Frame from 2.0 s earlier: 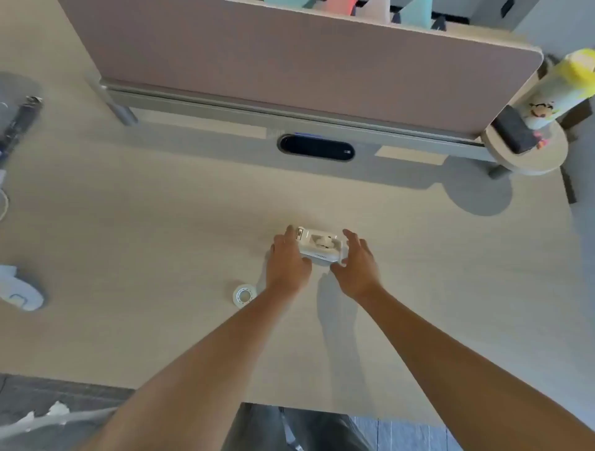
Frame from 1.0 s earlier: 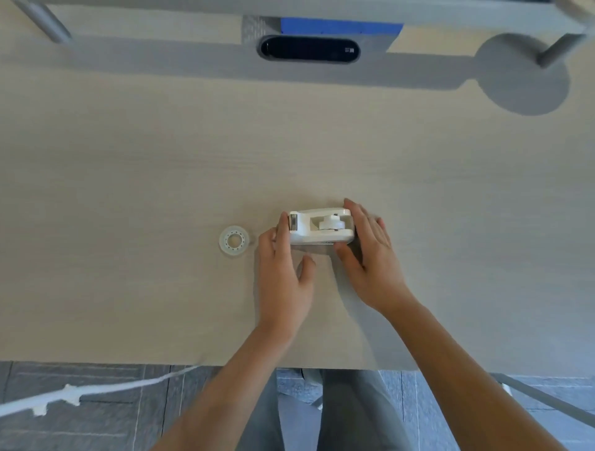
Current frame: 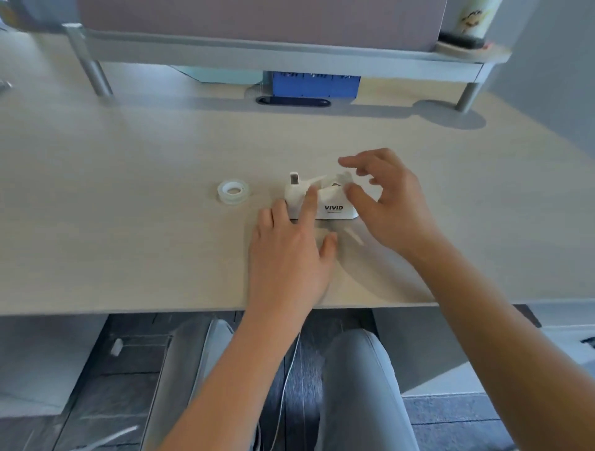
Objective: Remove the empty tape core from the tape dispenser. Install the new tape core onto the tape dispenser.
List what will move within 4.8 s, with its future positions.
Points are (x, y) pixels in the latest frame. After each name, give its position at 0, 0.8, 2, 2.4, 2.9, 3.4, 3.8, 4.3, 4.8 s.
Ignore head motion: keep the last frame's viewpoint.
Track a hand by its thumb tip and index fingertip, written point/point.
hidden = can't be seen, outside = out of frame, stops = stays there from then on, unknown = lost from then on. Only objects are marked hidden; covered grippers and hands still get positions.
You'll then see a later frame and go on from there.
white tape dispenser: (323, 201) (325, 199) (315, 187) stops
empty white tape core ring: (336, 183) (352, 166) (278, 221) (287, 221) (287, 224) (265, 234) (277, 241) stops
roll of clear tape: (232, 192) (232, 192) (232, 192) (232, 192) (232, 192) (232, 192) (232, 192) (243, 199) (282, 196)
small white spindle hub: (336, 186) (352, 166) (285, 220) (296, 217) (299, 219) (286, 223) (304, 208) (303, 213) (317, 201)
left hand: (331, 233)/(311, 185) (326, 226)/(302, 181) (268, 222)/(271, 220) (280, 220)/(284, 216) (284, 220)/(282, 222) (263, 228)/(263, 223) (250, 208)/(247, 200) (234, 204)/(235, 200) (264, 195)/(278, 197)
right hand: (352, 187)/(343, 162) (364, 159)/(364, 160) (288, 224)/(281, 213) (304, 218)/(293, 215) (295, 231)/(294, 209) (293, 230)/(290, 221) (306, 206)/(303, 200) (304, 212)/(299, 205) (319, 213)/(319, 187)

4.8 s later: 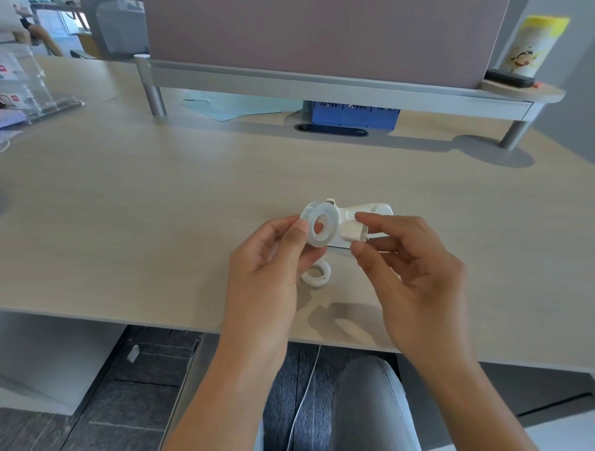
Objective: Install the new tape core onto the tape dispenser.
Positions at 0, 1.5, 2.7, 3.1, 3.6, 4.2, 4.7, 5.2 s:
roll of clear tape: (320, 224) (339, 229) (358, 236) (359, 238) (358, 240) (360, 239) (375, 232) (408, 236)
small white spindle hub: (352, 231) (354, 231) (361, 239) (362, 240) (361, 241) (363, 240) (388, 240) (413, 239)
left hand: (303, 223)/(317, 225) (338, 243)/(349, 232) (354, 245)/(353, 234) (353, 243)/(351, 234) (349, 244)/(348, 235) (353, 243)/(350, 237) (342, 247)/(362, 238) (392, 243)/(394, 230)
right hand: (358, 246)/(361, 219) (355, 238)/(362, 220) (380, 246)/(370, 233) (375, 244)/(369, 231) (373, 245)/(367, 233) (377, 245)/(369, 233) (404, 235)/(381, 224) (423, 238)/(411, 233)

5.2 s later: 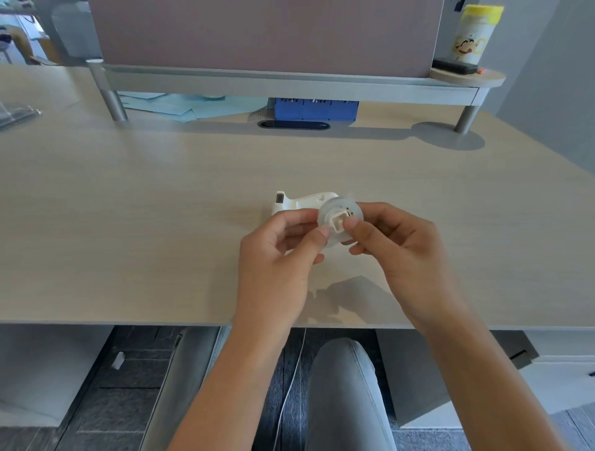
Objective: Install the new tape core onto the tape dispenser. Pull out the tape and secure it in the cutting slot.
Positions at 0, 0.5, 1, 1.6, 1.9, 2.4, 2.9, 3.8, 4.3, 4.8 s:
white tape dispenser: (306, 204) (308, 218) (309, 220) stops
roll of clear tape: (340, 220) (331, 187) (323, 191) (323, 192) (319, 193) (319, 197) stops
small white spindle hub: (340, 222) (330, 188) (322, 194) (321, 195) (317, 195) (319, 199) stops
left hand: (324, 228)/(326, 215) (293, 209)/(279, 186) (300, 217)/(280, 189) (299, 219)/(281, 190) (300, 219)/(280, 190) (301, 219)/(281, 188) (302, 222)/(278, 199) (299, 220)/(281, 198) (304, 226)/(282, 201) (299, 223)/(281, 199)
right hand: (352, 221)/(342, 217) (335, 186)/(336, 183) (328, 194)/(330, 188) (326, 194)/(326, 189) (321, 196)/(320, 187) (336, 198)/(329, 190) (331, 197)/(324, 192) (333, 196)/(325, 192) (328, 193)/(320, 191) (334, 196)/(327, 191)

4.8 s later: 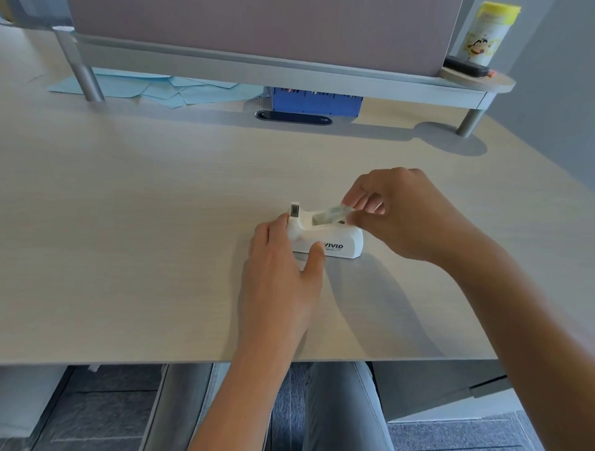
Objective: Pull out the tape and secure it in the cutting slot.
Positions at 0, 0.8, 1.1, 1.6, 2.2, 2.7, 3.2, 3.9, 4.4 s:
white tape dispenser: (324, 237) (329, 239) (350, 243) (354, 244) (323, 241) (317, 238) (314, 237) (309, 238) (303, 236)
left hand: (316, 241)/(294, 211) (318, 233)/(296, 201) (334, 208)/(335, 206) (337, 204)/(340, 210) (309, 199)/(308, 212) (278, 197)/(281, 209) (253, 195)/(265, 197) (245, 217)/(253, 221) (262, 232)/(280, 204)
right hand: (354, 212)/(346, 206) (346, 217)/(349, 201) (346, 216)/(356, 202) (348, 219)/(362, 207) (325, 229)/(335, 203) (311, 217)/(326, 193) (321, 197)/(317, 206) (292, 197)/(305, 205) (303, 191)/(302, 196)

